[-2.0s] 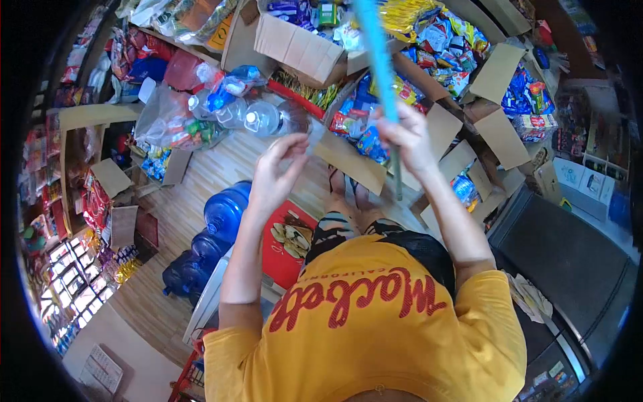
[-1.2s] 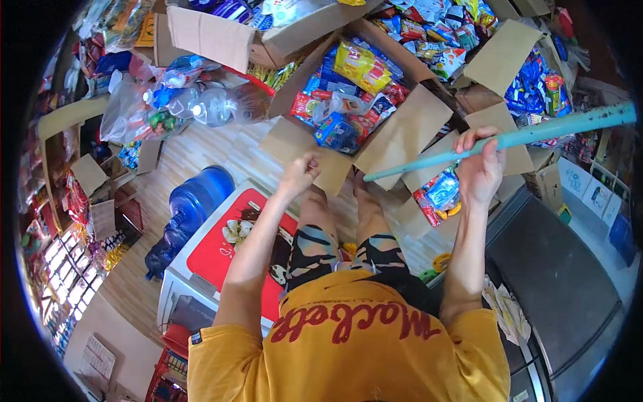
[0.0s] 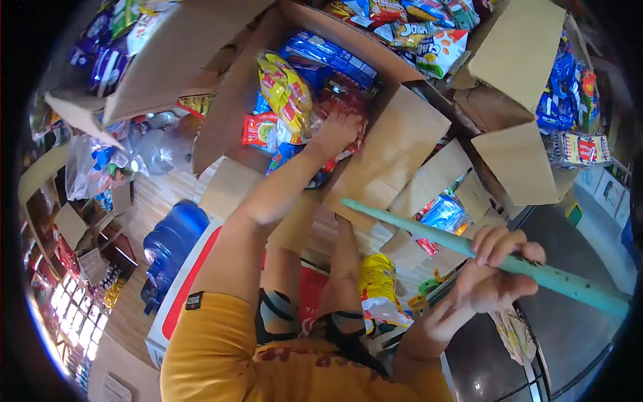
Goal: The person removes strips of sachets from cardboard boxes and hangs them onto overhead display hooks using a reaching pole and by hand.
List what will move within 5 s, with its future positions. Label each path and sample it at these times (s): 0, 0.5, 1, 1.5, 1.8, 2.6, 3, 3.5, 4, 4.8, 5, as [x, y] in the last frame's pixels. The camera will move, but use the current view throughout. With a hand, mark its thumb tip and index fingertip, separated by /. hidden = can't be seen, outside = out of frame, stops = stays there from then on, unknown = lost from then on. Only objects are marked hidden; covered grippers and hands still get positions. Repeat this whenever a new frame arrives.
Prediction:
teal reaching pole: [492, 258] [544, 338] hidden hidden hidden hidden hidden hidden hidden hidden hidden
red Nescafe sachet strip: [340, 113] [284, 190] hidden hidden hidden hidden hidden [90, 366] [86, 356] [69, 334] [71, 339]
left hand: [350, 130]/[354, 122] [277, 224]/[283, 214] unknown
right hand: [535, 297]/[531, 246] [529, 332]/[537, 297] unknown

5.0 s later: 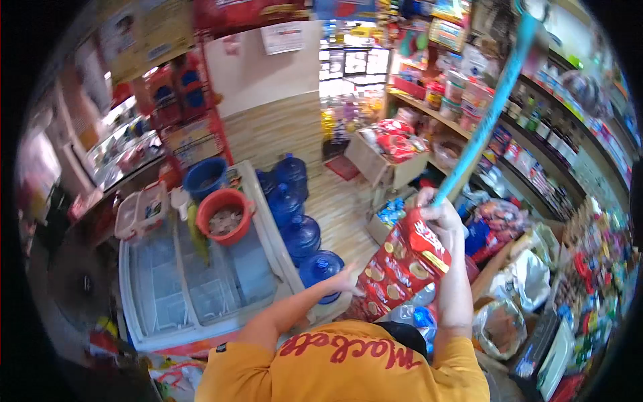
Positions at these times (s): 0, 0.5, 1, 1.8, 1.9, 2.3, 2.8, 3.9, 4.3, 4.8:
teal reaching pole: [480, 136] [456, 127] [452, 145] [427, 224] [426, 230] [404, 255] [381, 283] [387, 282] [378, 262] [362, 231]
red Nescafe sachet strip: [397, 266] [388, 276] [365, 275] [352, 221] [356, 222] [350, 226] [337, 243] [379, 162] [339, 150] [282, 105]
left hand: [361, 293]/[360, 267] [360, 298]/[363, 289] [378, 247]/[384, 242] [369, 152]/[373, 138] [375, 151]/[378, 136] [372, 142]/[376, 122] [367, 121]/[370, 100] outside [251, 2]/[292, 2] [249, 16]/[271, 13]
right hand: [422, 214]/[420, 205] [421, 218]/[427, 213] [415, 224]/[416, 220] [409, 281]/[403, 280] [409, 282]/[401, 282] [402, 282]/[393, 281] [393, 259]/[385, 260] [383, 236]/[370, 229] [366, 229]/[362, 228] [361, 231]/[349, 214]

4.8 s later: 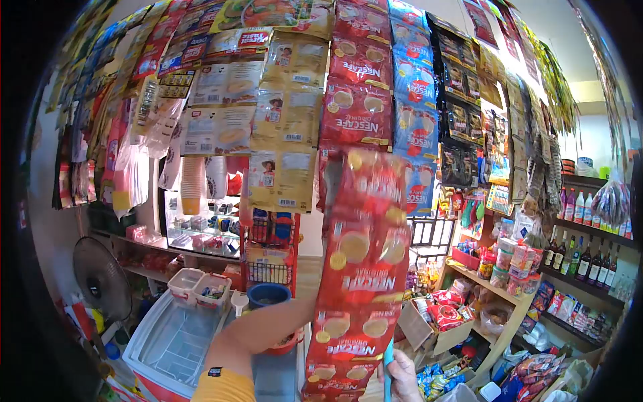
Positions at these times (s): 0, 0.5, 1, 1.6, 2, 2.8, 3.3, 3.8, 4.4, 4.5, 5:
teal reaching pole: [388, 367] [404, 306] [417, 209] [447, 26] [413, 10] [425, 215] [403, 238] [396, 282] [421, 273] [423, 256] [402, 269]
red Nescafe sachet strip: [360, 276] [354, 219] [345, 142] [359, 79] [350, 66] [368, 170] [358, 190] [360, 194] [399, 128] [393, 116] [368, 160]

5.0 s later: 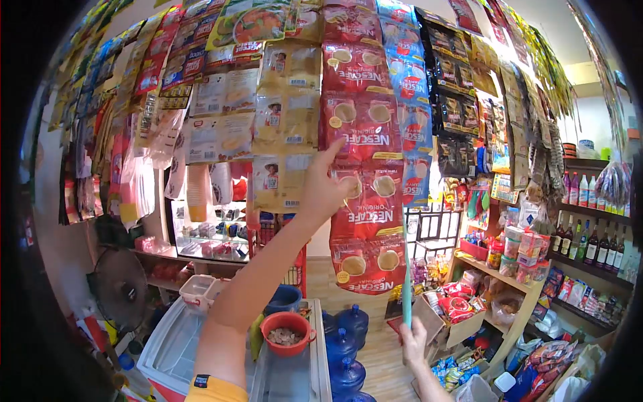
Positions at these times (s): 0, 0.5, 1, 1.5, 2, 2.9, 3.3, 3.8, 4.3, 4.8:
teal reaching pole: [407, 261] [408, 223] [402, 197] [390, 176] [403, 163] [426, 148] [430, 179] [457, 247] [449, 311] outside
red Nescafe sachet strip: [365, 156] [370, 127] [358, 111] [348, 107] [355, 112] [353, 107] [354, 131] [351, 164] [350, 194] hidden
left hand: [353, 180]/[343, 144] [355, 160]/[344, 114] [348, 129]/[339, 93] [336, 123]/[326, 89] [344, 120]/[332, 89] [353, 146]/[336, 114] [350, 188]/[332, 152] [336, 189]/[330, 162] [338, 192]/[327, 170] [375, 236]/[362, 219]
right hand: [404, 324]/[403, 327] [402, 291]/[398, 293] [404, 261]/[398, 262] [392, 257]/[386, 258] [402, 251]/[398, 250] [433, 247]/[431, 252] [427, 303]/[427, 305] [416, 319]/[426, 310] [414, 338]/[416, 339] outside

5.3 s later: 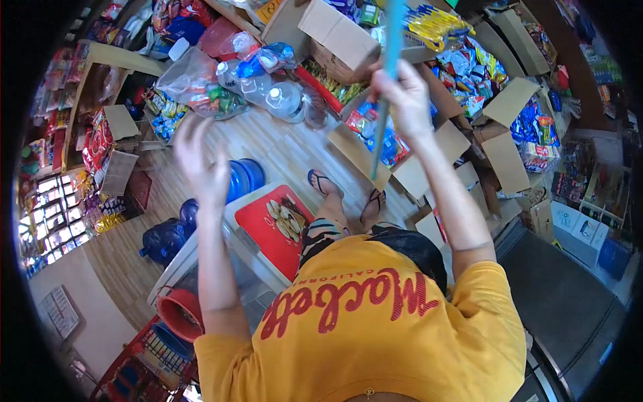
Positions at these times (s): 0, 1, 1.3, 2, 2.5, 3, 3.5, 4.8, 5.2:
teal reaching pole: [389, 70] [493, 105] [471, 105] [449, 99] [428, 90] [420, 81] [417, 89] [524, 68] [502, 97]
blue Nescafe sachet strip: [362, 119] [362, 119] [362, 119] [362, 119] [362, 119] [372, 112] [361, 113] [415, 113] [440, 123]
left hand: [217, 144]/[207, 122] [376, 125]/[378, 119] [370, 119]/[370, 115] [369, 136]/[369, 130] [365, 114]/[361, 110] [366, 114]/[361, 108] [378, 122]/[379, 122] [478, 110]/[475, 104] [466, 95]/[455, 95]
right hand: [374, 74]/[372, 74] [484, 100]/[484, 99] [486, 104]/[490, 99] [473, 93]/[474, 86] [434, 86]/[440, 76] [410, 92]/[414, 85] [405, 100]/[408, 96] [494, 116]/[486, 110] [485, 111]/[485, 107]

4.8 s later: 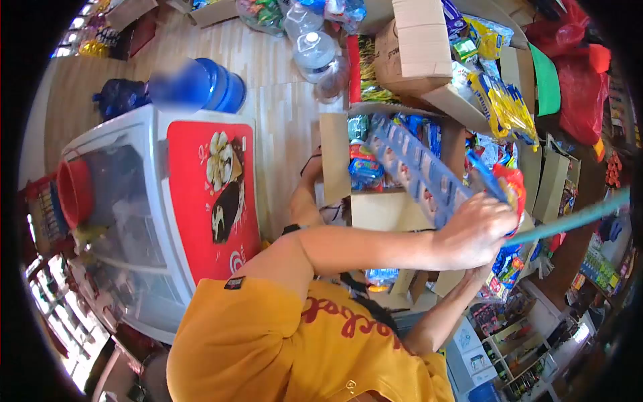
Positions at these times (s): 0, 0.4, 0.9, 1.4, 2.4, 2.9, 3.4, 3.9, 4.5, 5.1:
teal reaching pole: [558, 226] [520, 234] [522, 205] hidden hidden hidden hidden hidden hidden hidden
blue Nescafe sachet strip: [442, 183] [462, 233] [471, 207] hidden hidden hidden hidden hidden hidden hidden
left hand: [500, 236]/[503, 229] [504, 212]/[492, 199] [461, 179]/[463, 175] unknown
right hand: [495, 239]/[490, 225] [494, 231]/[496, 227] [477, 215]/[480, 216] unknown

